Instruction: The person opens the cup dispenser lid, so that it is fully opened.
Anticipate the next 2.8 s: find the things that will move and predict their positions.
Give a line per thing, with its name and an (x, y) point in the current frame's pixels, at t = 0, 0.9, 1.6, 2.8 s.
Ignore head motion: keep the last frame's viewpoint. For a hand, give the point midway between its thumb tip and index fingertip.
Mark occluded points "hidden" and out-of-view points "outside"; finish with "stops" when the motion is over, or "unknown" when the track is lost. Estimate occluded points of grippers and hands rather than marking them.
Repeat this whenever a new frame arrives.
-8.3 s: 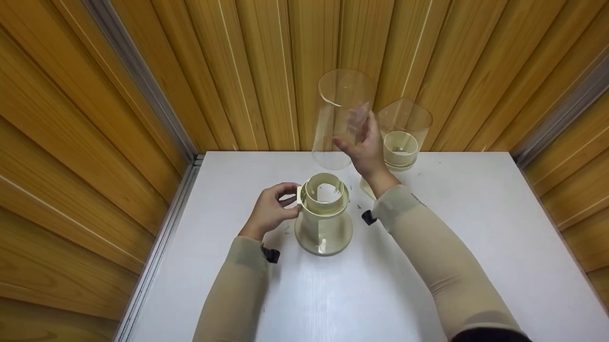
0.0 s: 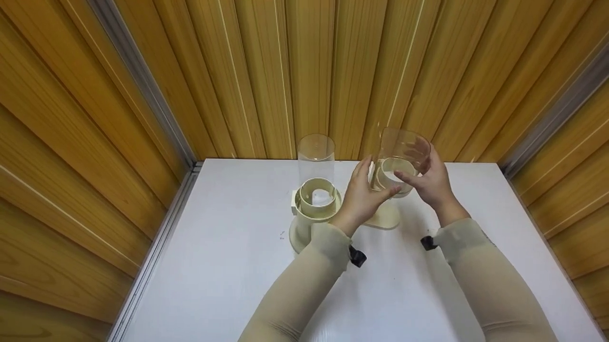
clear D-shaped dispenser lid: (402, 159) (405, 182) (410, 191) (412, 191)
cream D-shaped dispenser stand: (388, 195) (390, 217) (393, 226) (394, 226)
left hand: (389, 174) (390, 202) (400, 215) (399, 214)
right hand: (409, 158) (416, 181) stops

